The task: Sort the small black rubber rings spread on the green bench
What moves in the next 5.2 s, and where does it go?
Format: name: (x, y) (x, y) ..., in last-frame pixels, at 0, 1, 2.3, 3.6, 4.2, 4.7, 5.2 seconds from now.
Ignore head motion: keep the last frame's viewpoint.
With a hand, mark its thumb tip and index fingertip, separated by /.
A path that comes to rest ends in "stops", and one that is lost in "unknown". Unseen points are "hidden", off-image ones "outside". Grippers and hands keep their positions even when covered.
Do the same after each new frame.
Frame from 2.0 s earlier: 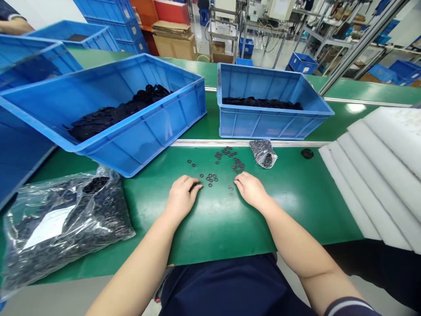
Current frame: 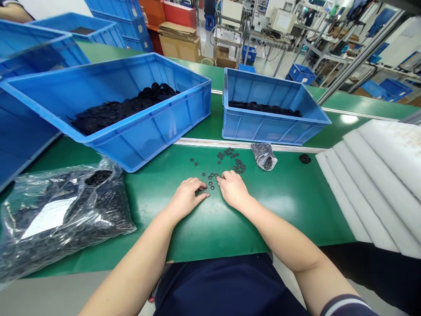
left hand: (207, 193)/(206, 191) (203, 187)/(202, 188) (217, 197)/(218, 189) (235, 209)/(235, 200) (238, 203)/(239, 196) unknown
right hand: (218, 182)/(216, 183) (232, 188)/(230, 188) (228, 174)/(226, 171) (223, 174)/(222, 174) (237, 177)/(235, 176) (233, 184)/(235, 184) (233, 196)/(232, 194)

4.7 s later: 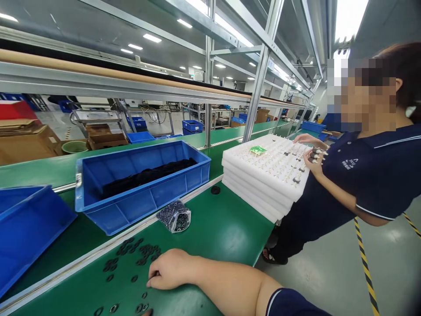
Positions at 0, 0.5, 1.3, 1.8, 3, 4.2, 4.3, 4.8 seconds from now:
right hand: (147, 287)/(153, 283) (153, 307)/(151, 304) (150, 293)/(145, 296) (123, 297)/(120, 300) (154, 309)/(149, 310) outside outside outside/(103, 298)

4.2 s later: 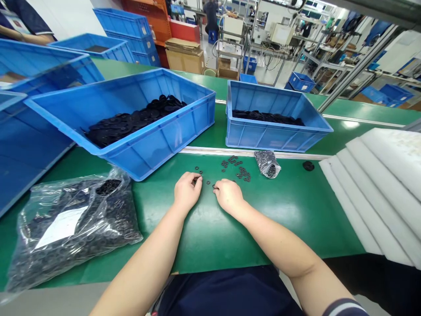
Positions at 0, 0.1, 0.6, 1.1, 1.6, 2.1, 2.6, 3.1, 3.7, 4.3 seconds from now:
left hand: (200, 178)/(201, 179) (200, 178)/(201, 179) (210, 182)/(201, 169) (213, 183)/(206, 171) (200, 177)/(200, 173) (196, 176)/(196, 179) (214, 185)/(214, 187) (232, 200)/(225, 176) (203, 175)/(203, 170) (207, 179)/(204, 175)
right hand: (214, 190)/(214, 192) (214, 191)/(215, 194) (212, 194)/(219, 177) (226, 176)/(225, 174) (221, 176)/(223, 172) (206, 176)/(205, 175) (228, 190)/(226, 191) (268, 173)/(270, 169) (272, 174)/(270, 174) (268, 171)/(268, 168)

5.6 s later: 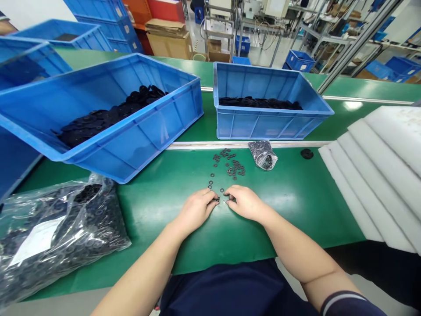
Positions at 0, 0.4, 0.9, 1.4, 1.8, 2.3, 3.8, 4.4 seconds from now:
left hand: (218, 203)/(218, 202) (211, 197)/(212, 199) (214, 198)/(214, 194) (213, 197)/(214, 197) (209, 189)/(211, 189) (210, 187)/(212, 188) (204, 187)/(209, 179) (215, 196)/(219, 185)
right hand: (229, 203)/(224, 198) (227, 202)/(224, 202) (226, 200)/(223, 199) (225, 193)/(223, 193) (224, 192)/(221, 194) (221, 203)/(219, 201) (213, 183)/(209, 183) (261, 165)/(264, 157)

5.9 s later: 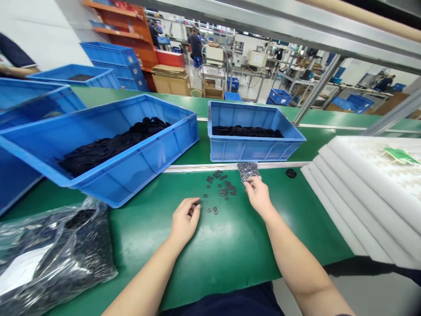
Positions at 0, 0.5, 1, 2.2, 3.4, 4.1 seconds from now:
left hand: (199, 205)/(201, 202) (209, 220)/(213, 216) (194, 204)/(196, 204) (206, 195)/(206, 197) (233, 216)/(217, 190) (222, 181)/(210, 166)
right hand: (243, 184)/(242, 183) (208, 218)/(209, 220) (228, 208)/(229, 209) (239, 205)/(236, 204) (253, 189)/(252, 187) (228, 196)/(230, 184)

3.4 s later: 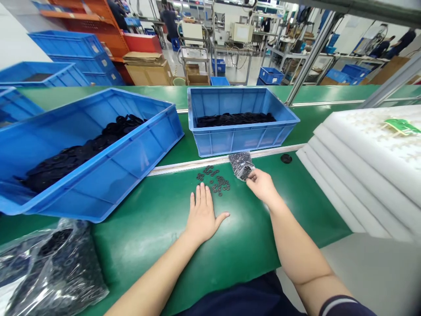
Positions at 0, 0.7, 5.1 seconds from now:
left hand: (229, 212)/(209, 187) (213, 178)/(199, 163) unknown
right hand: (247, 181)/(246, 180) (221, 193)/(223, 179) (221, 181)/(219, 178)

